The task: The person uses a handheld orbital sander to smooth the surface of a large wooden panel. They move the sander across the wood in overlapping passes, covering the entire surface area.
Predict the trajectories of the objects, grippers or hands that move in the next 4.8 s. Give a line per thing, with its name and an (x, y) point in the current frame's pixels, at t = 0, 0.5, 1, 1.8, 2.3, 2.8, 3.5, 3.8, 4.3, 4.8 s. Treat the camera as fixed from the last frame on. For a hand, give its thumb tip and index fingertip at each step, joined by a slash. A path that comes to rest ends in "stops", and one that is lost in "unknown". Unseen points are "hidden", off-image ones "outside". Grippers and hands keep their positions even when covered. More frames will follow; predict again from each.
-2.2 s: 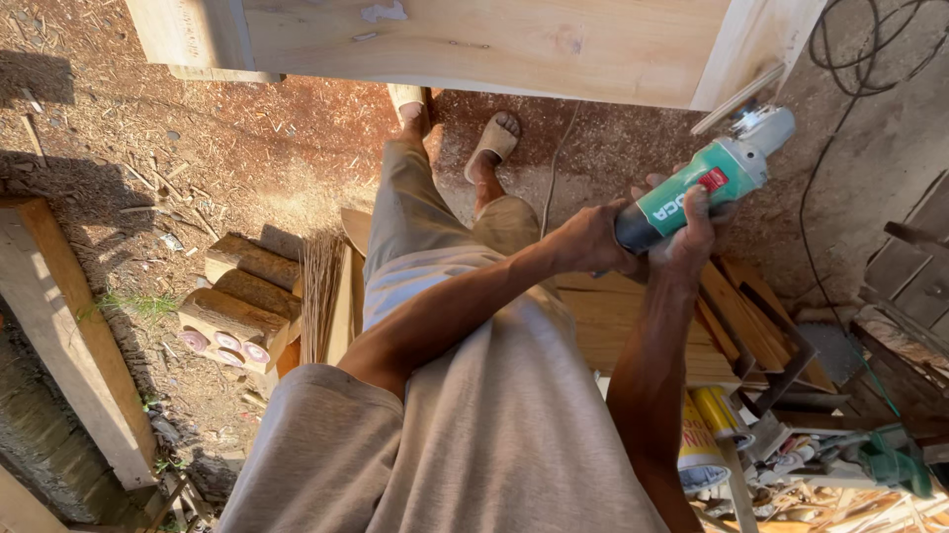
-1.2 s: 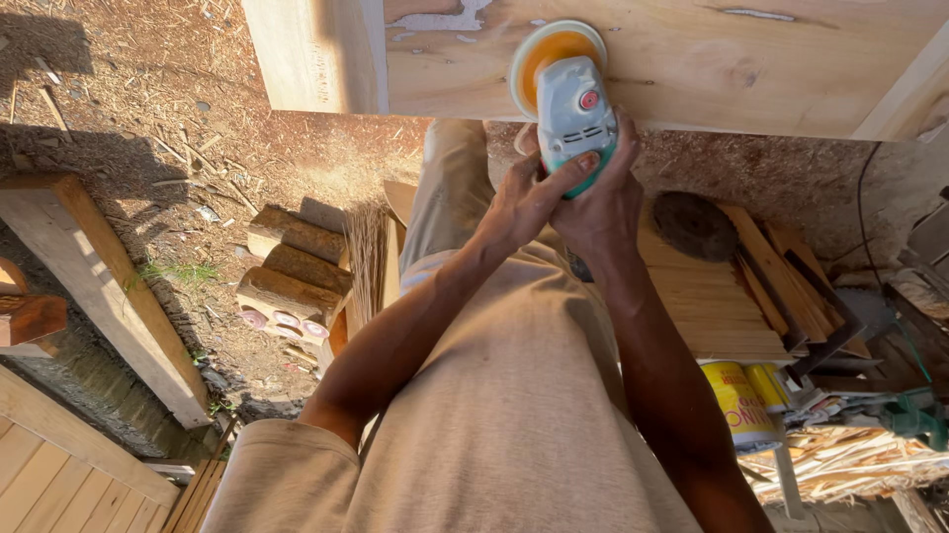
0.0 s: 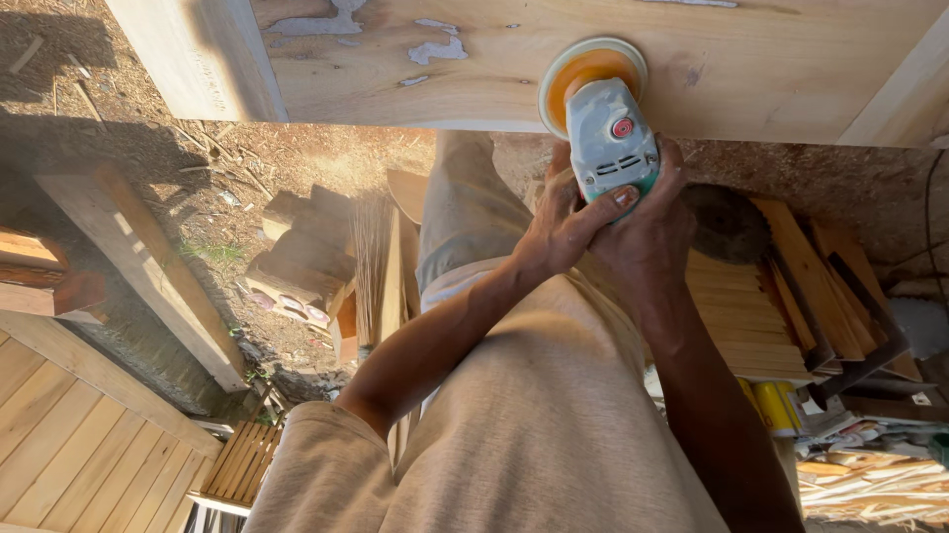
green and gray handheld sander with orange disc: (612, 151) (736, 168) (836, 169) (721, 121) (506, 114) (291, 104) (438, 96) (522, 99) (638, 111) (747, 131)
left hand: (626, 199)/(633, 182) (746, 213)/(734, 207) (841, 213)/(803, 207) (725, 163)/(704, 159) (503, 156)/(521, 143) (293, 145)/(338, 124) (445, 143)/(479, 126) (527, 145)/(552, 130) (640, 160)/(646, 146) (755, 178)/(738, 168)
right hand: (584, 192)/(664, 139) (691, 203)/(787, 168) (770, 198)/(888, 175) (652, 164)/(772, 128) (473, 169)/(554, 100) (310, 166)/(329, 71) (436, 158)/(494, 77) (501, 154)/(577, 87) (600, 160)/(692, 108) (693, 171)/(805, 132)

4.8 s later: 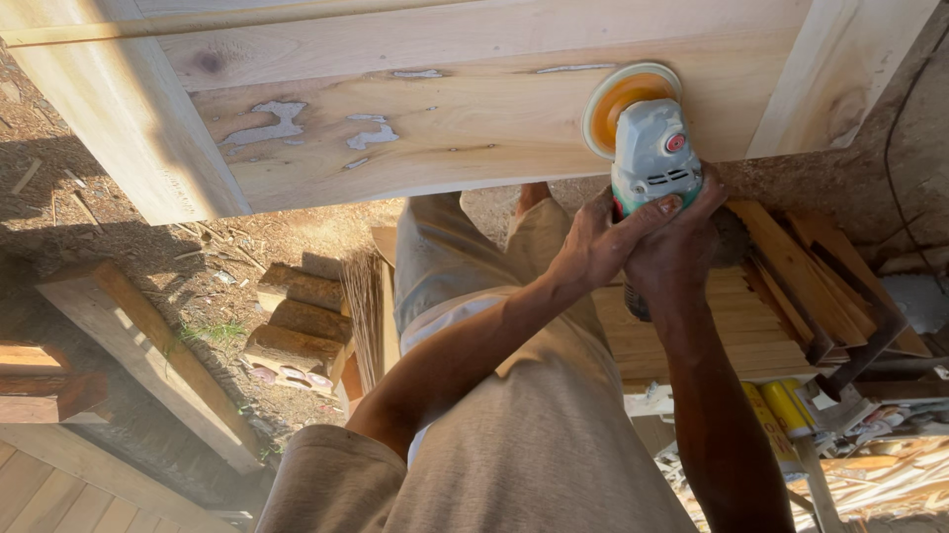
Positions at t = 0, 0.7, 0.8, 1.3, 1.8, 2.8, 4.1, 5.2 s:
green and gray handheld sander with orange disc: (652, 166) (787, 149) (802, 151) (642, 180) (821, 169) (433, 195) (351, 139) (727, 89)
left hand: (664, 207)/(656, 197) (801, 186)/(758, 196) (808, 189)/(757, 201) (655, 228)/(662, 207) (828, 206)/(784, 206) (434, 247)/(455, 216) (350, 192)/(388, 170) (727, 138)/(716, 147)
right hand: (616, 205)/(700, 160) (724, 192)/(832, 162) (737, 190)/(846, 160) (615, 229)/(693, 179) (758, 198)/(855, 181) (414, 257)/(485, 193) (346, 209)/(405, 125) (673, 134)/(783, 83)

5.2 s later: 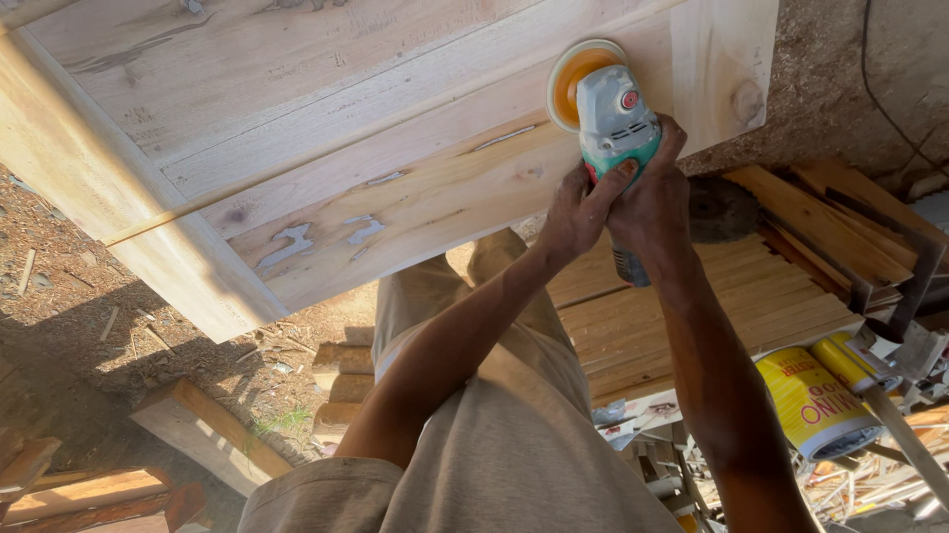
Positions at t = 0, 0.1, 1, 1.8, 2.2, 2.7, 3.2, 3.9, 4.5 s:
green and gray handheld sander with orange disc: (617, 127) (635, 121) (584, 144) (281, 236) (184, 250) (320, 178) (477, 95) outside (490, 20)
left hand: (625, 166)/(629, 168) (643, 160)/(640, 166) (586, 183)/(586, 175) (289, 279)/(322, 257) (200, 293)/(243, 268) (324, 222)/(359, 204) (485, 143)/(508, 144) (676, 13)/(672, 42) (490, 62)/(504, 78)
right hand: (590, 170)/(657, 112) (607, 165)/(676, 108) (550, 188)/(618, 147) (284, 292)/(314, 218) (212, 304)/(221, 227) (324, 229)/(359, 160) (461, 150)/(519, 78) (628, 41)/outside (462, 87)/outside

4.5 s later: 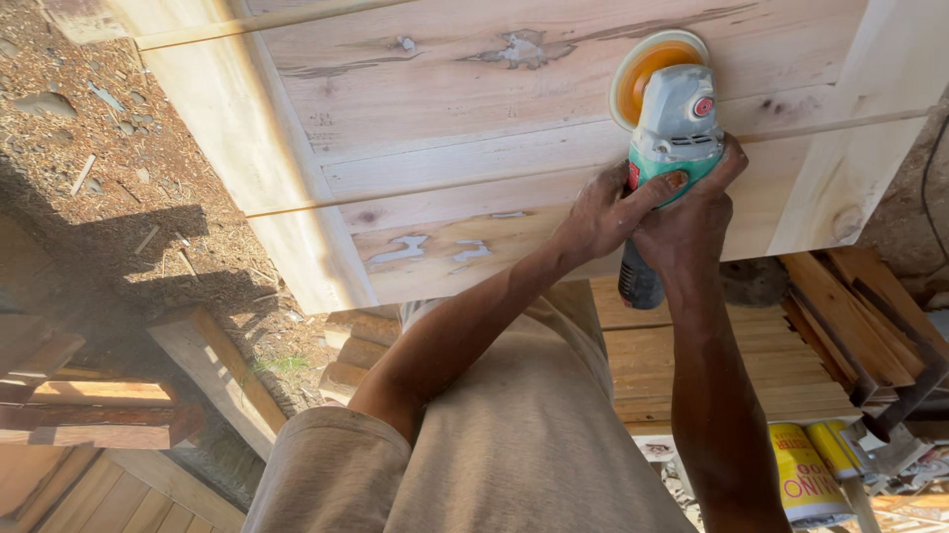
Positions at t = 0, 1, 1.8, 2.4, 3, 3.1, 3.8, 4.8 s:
green and gray handheld sander with orange disc: (675, 139) (311, 149) (538, 122) (713, 106) (853, 92) (875, 92) (792, 54) (885, 26)
left hand: (672, 182)/(661, 180) (317, 195)/(361, 174) (544, 169)/(567, 155) (722, 154)/(728, 149) (858, 138)/(839, 143) (878, 137)/(853, 138) (790, 103)/(776, 112) (888, 77)/(853, 99)
right hand: (627, 182)/(721, 134) (330, 213)/(358, 126) (520, 180)/(591, 106) (677, 161)/(772, 97) (798, 134)/(913, 83) (819, 133)/(933, 86) (737, 109)/(856, 48) (822, 85)/outside

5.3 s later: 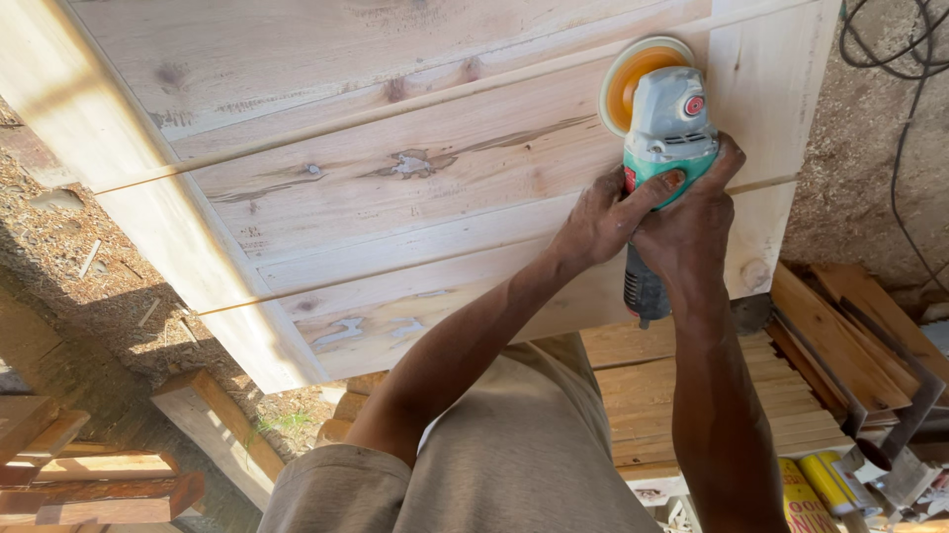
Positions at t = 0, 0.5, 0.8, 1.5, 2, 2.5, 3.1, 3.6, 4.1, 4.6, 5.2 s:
green and gray handheld sander with orange disc: (669, 138) (474, 172) (346, 195) (193, 220) (300, 190) (418, 162) (616, 122) (757, 72) (551, 72) (304, 106) (135, 152)
left hand: (668, 178)/(663, 182) (467, 216)/(492, 207) (341, 241)/(382, 223) (197, 264)/(249, 238) (305, 237)/(348, 213) (418, 210)/(453, 199) (623, 167)/(631, 170) (765, 97)/(739, 108) (550, 113)/(571, 125) (301, 150)/(363, 145) (143, 193)/(207, 169)
right hand: (625, 184)/(716, 130) (450, 224)/(511, 160) (347, 249)/(384, 179) (219, 280)/(222, 197) (309, 247)/(337, 172) (406, 217)/(463, 149) (589, 175)/(668, 112) (705, 111)/(812, 53) (524, 135)/(598, 57) (304, 172)/(342, 83) (173, 223)/(162, 122)

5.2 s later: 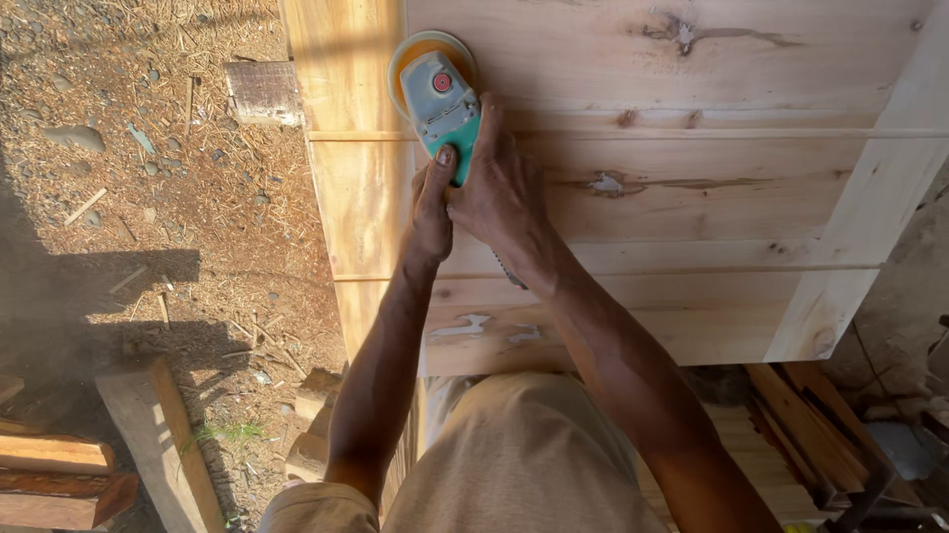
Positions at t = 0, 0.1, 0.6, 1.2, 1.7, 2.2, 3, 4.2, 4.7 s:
green and gray handheld sander with orange disc: (443, 113) (438, 116) (586, 107) (701, 115) (781, 121) (860, 126) (900, 108) (445, 31) (548, 21)
left hand: (443, 149)/(480, 144) (439, 152)/(476, 142) (587, 144)/(605, 144) (705, 148)/(710, 159) (791, 154)/(775, 167) (871, 158)/(842, 173) (919, 114)/(868, 144) (437, 68)/(485, 65) (544, 60)/(575, 66)
right hand: (439, 183)/(490, 94) (441, 183)/(487, 94) (564, 164)/(634, 98) (667, 162)/(748, 106) (741, 164)/(826, 117) (814, 166)/(907, 123) (843, 134)/outside (441, 98)/(496, 5) (529, 91)/(601, 1)

